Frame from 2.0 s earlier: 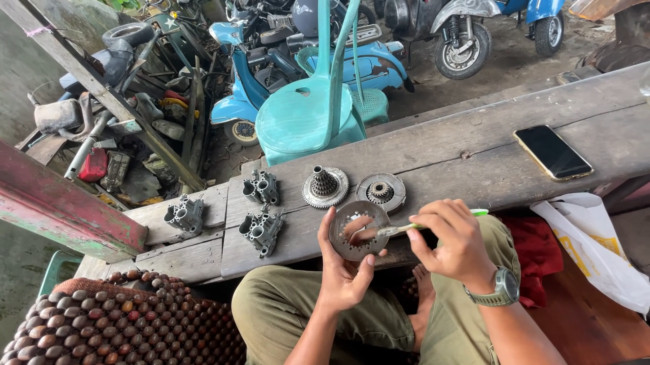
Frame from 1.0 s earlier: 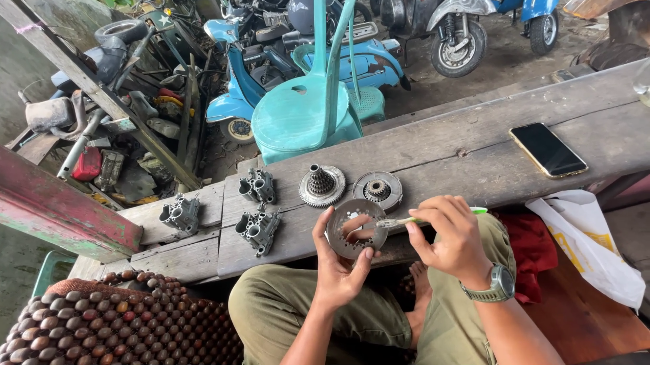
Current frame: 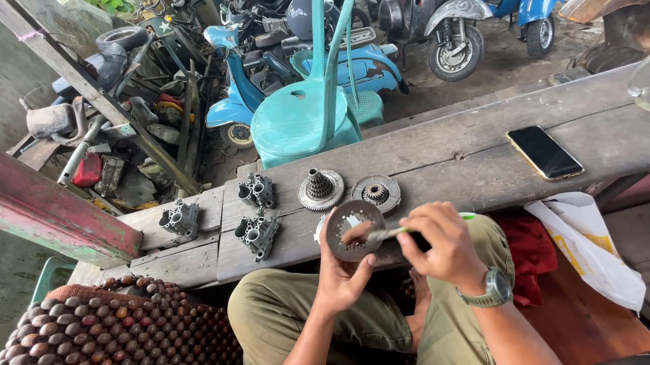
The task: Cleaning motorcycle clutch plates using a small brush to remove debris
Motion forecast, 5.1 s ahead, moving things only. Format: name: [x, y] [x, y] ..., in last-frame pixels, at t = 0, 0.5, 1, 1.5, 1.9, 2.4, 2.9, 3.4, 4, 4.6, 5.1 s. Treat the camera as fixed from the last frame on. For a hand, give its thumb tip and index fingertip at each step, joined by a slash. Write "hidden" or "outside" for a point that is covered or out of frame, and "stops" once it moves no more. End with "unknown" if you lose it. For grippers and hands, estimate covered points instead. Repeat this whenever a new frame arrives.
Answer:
left hand: [371, 258]/[334, 213] [367, 257]/[337, 214] [373, 259]/[341, 216] [372, 259]/[333, 211] [372, 256]/[356, 219] [372, 254]/[356, 220] [372, 252]/[363, 220] [367, 250]/[352, 220] [362, 247]/[341, 213] [356, 243]/[340, 214] [345, 241]/[339, 218]
right hand: [401, 234]/[403, 227] [395, 238]/[397, 231] [392, 243]/[392, 236] [404, 227]/[404, 221] [399, 236]/[400, 230] [408, 227]/[407, 218] [397, 240]/[397, 233] [409, 228]/[409, 219] [405, 230]/[408, 221] [400, 233]/[404, 226] [402, 226]/[405, 220]

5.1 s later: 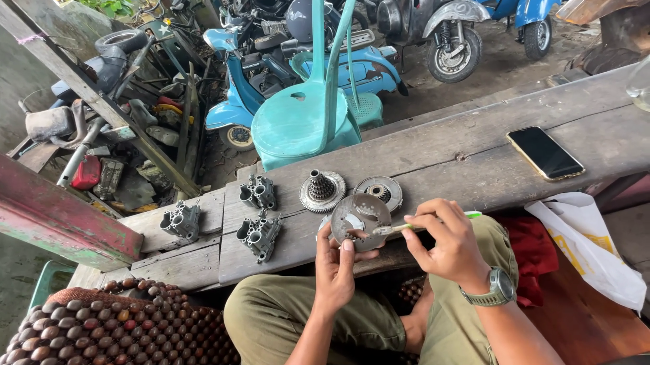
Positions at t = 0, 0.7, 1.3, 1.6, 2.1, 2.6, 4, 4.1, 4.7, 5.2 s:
dark toothed clutch plate: [361, 223] [351, 228] [354, 235] [359, 242] [357, 241] [383, 255] [362, 257] [368, 260] [352, 259] [363, 265]
green and white toothbrush: [427, 223] [423, 225] [425, 220] [424, 220] [422, 223] [419, 222] [412, 226] stops
left hand: [348, 243]/[342, 220] [351, 247]/[330, 224] [354, 257]/[332, 224] [363, 267]/[339, 221] [361, 268]/[332, 220] [384, 284]/[364, 229] [345, 287]/[350, 227] [351, 291]/[360, 231] [326, 285]/[344, 226] [330, 284]/[363, 234]
right hand: [406, 228]/[409, 221] [401, 230]/[407, 223] [405, 225]/[410, 219] [407, 224]/[410, 219] [405, 226]/[406, 223] [405, 225]/[405, 224] [405, 230]/[403, 228] stops

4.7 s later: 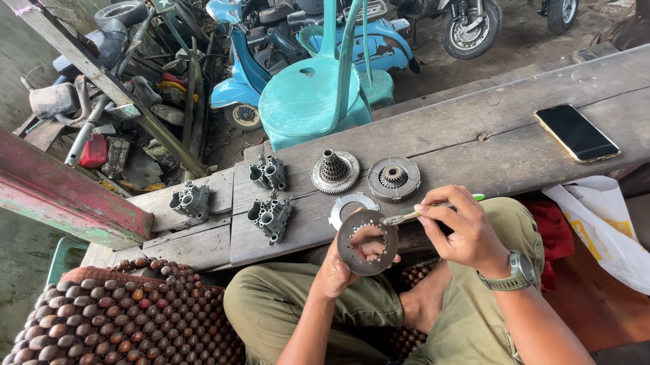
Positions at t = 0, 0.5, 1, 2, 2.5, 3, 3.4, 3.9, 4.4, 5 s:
dark toothed clutch plate: [368, 242] [379, 249] [377, 247] [368, 247] [371, 252] [367, 248] [373, 252] [366, 249] [359, 245] [365, 249]
green and white toothbrush: [432, 209] [431, 212] [430, 213] [429, 215] [430, 214] [429, 216] [428, 218] [427, 221] [422, 224] [425, 219]
left hand: [340, 268]/[359, 208] [346, 268]/[378, 217] [346, 266]/[372, 213] [327, 255]/[382, 218] [328, 256]/[390, 239] [327, 254]/[387, 235] [334, 259]/[391, 234] [327, 257]/[379, 224] [320, 253]/[380, 226] [319, 253]/[379, 227]
right hand: [424, 214]/[421, 215] [423, 216]/[419, 214] [422, 216]/[420, 215] [421, 220]/[415, 216] [420, 218]/[416, 214] [421, 220]/[414, 217] [419, 220]/[415, 218] [416, 225]/[411, 223] [415, 230]/[403, 226] [415, 226]/[407, 226]

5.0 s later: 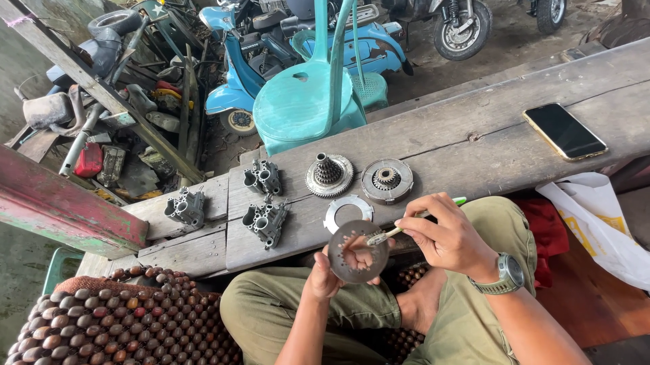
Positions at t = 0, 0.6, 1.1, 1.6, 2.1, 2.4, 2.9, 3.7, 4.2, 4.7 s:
dark toothed clutch plate: [359, 251] [371, 258] [377, 262] [372, 260] [362, 256] [383, 266] [372, 260] [374, 261] [371, 262] [377, 259]
left hand: [314, 256]/[372, 229] [330, 255]/[378, 230] [337, 265]/[390, 251] [336, 267]/[383, 224] [322, 258]/[376, 223] [352, 263]/[395, 282] [329, 251]/[396, 248] [342, 250]/[396, 258] [337, 249]/[395, 250] [346, 247]/[394, 255]
right hand: [407, 227]/[399, 227] [409, 225]/[402, 226] [408, 226]/[399, 228] [408, 229]/[400, 227] [409, 224]/[402, 225] [405, 230]/[398, 231] [407, 224]/[401, 226] [418, 221]/[402, 224] [420, 216]/[406, 220] [429, 221]/[401, 222]

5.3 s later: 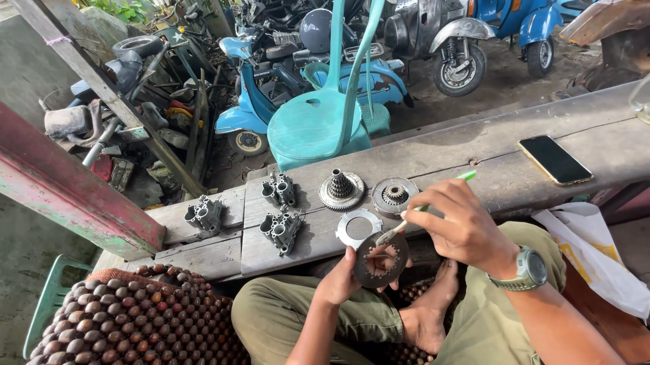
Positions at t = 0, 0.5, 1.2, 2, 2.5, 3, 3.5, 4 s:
dark toothed clutch plate: [381, 260] [405, 235] [395, 220] [404, 227] [403, 228] [403, 223] [406, 222] [407, 228]
green and white toothbrush: [425, 208] [441, 208] [456, 195] [442, 207] [441, 206] [436, 202] stops
left hand: [348, 247]/[404, 235] [380, 210]/[423, 236] [352, 213]/[406, 203] [367, 218]/[410, 196] [365, 222]/[405, 195] [376, 227]/[396, 195] [382, 230]/[392, 190] [369, 228]/[399, 193]
right hand: [437, 218]/[411, 217] [432, 210]/[420, 214] [446, 193]/[443, 189] [427, 212]/[428, 213] [429, 211]/[429, 209] [427, 208]/[418, 203] [429, 204]/[420, 201] [425, 209]/[415, 207]

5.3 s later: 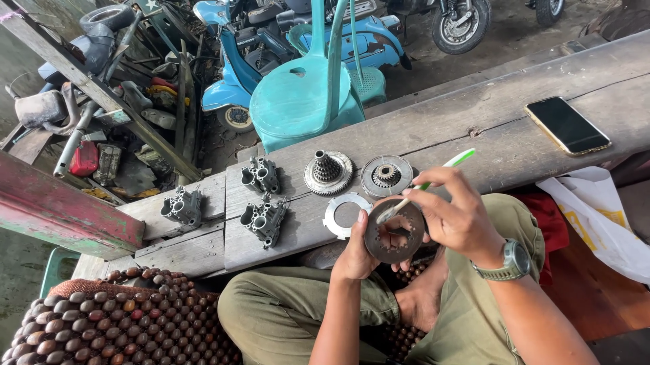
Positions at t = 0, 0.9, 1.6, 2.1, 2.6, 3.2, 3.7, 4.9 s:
dark toothed clutch plate: [394, 230] [388, 232] [388, 231] [394, 230] [388, 227] [369, 219] stops
green and white toothbrush: [425, 186] [455, 165] [445, 175] [428, 184] [443, 176] [441, 181] [438, 181] [430, 189]
left hand: [352, 208]/[417, 220] [349, 209]/[407, 200] [347, 207]/[414, 206] [346, 203]/[423, 225] [342, 202]/[416, 223] [322, 201]/[381, 184] [323, 203]/[381, 184] [312, 200]/[382, 184]
right hand: [416, 194]/[403, 195] [445, 171]/[434, 167] [433, 182]/[424, 179] [419, 194]/[408, 200] [435, 182]/[423, 189] [427, 194]/[420, 196] [425, 196]/[418, 197] [420, 200]/[414, 207]

